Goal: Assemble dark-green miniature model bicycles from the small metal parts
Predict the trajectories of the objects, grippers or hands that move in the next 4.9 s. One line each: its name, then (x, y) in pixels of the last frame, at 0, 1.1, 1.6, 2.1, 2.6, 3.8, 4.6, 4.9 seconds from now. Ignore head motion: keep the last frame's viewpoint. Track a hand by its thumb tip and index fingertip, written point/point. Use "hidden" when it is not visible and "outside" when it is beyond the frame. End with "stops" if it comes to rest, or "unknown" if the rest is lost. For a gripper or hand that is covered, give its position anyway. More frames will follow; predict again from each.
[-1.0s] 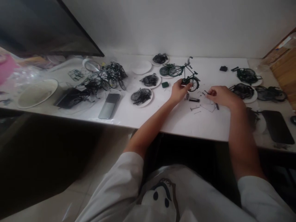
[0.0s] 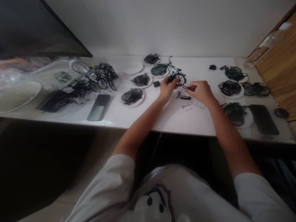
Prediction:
right hand: (184, 89)/(186, 91) (183, 86)/(183, 86) (183, 85)/(181, 86) (183, 83)/(182, 83) (184, 83)/(184, 83) stops

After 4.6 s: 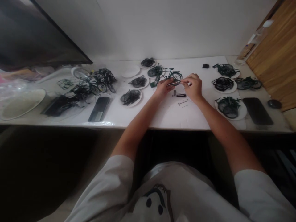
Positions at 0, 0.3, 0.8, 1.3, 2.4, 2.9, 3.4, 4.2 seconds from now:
small screwdriver: (186, 83) (186, 83) (186, 83) (186, 83) (183, 85) (190, 81) (192, 85) (189, 86)
right hand: (180, 81)/(180, 82) (180, 80)/(179, 83) (179, 81)/(178, 82) (180, 81)/(179, 82) (174, 85)/(177, 85) (182, 80)/(182, 83) (187, 85)/(189, 86) (181, 84)/(183, 85)

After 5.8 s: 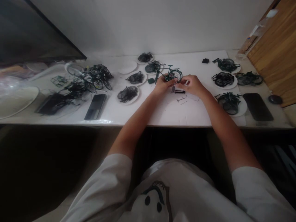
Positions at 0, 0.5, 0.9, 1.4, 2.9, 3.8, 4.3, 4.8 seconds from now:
black miniature bicycle kickstand: (180, 91) (180, 91) (180, 92) (180, 88) (186, 77) (188, 75) stops
right hand: (173, 86)/(180, 86) (178, 89)/(183, 89) (181, 95)/(182, 91) (180, 88)/(183, 89) (182, 79)/(184, 80) (184, 75)/(185, 78) (185, 75)/(187, 78) (185, 76)/(188, 79)

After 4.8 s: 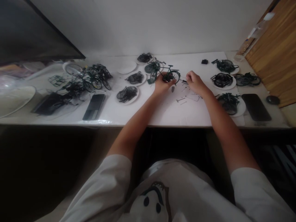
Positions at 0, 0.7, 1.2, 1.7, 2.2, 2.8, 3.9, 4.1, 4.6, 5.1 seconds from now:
black miniature bicycle kickstand: (187, 76) (181, 79) (182, 79) (182, 79) (182, 82) (182, 81) (178, 85) (178, 85) (177, 84) hidden
right hand: (184, 77)/(188, 79) (178, 79)/(181, 79) (179, 79)/(183, 80) (179, 81)/(182, 81) (179, 80)/(183, 74) (179, 76)/(186, 75) (175, 82)/(178, 81) (176, 81)/(179, 80) (176, 79)/(180, 78) (181, 98)/(183, 96)

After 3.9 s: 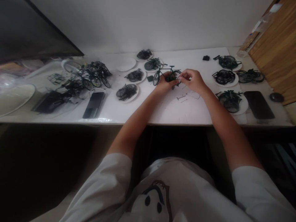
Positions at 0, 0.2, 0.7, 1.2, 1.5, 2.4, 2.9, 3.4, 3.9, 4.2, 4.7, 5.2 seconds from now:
left hand: (179, 81)/(174, 76) (179, 80)/(175, 76) (180, 80)/(175, 76) (180, 78)/(175, 70) (179, 79)/(174, 74) stops
right hand: (176, 79)/(179, 78) (176, 78)/(179, 78) (177, 76)/(180, 75) (182, 96)/(184, 94) (180, 98)/(184, 95) (180, 95)/(181, 93) (179, 92)/(183, 91) (181, 94)/(183, 93) stops

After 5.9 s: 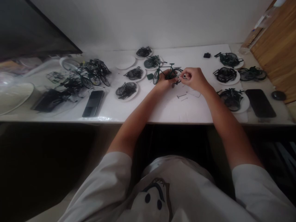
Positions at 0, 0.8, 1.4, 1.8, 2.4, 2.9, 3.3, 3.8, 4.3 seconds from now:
right hand: (176, 79)/(179, 78) (175, 80)/(178, 78) (176, 79)/(181, 78) (176, 80)/(181, 79) (176, 77)/(181, 76) (177, 73)/(180, 71) (176, 70)/(180, 69) (177, 69)/(183, 70) (177, 68)/(182, 70)

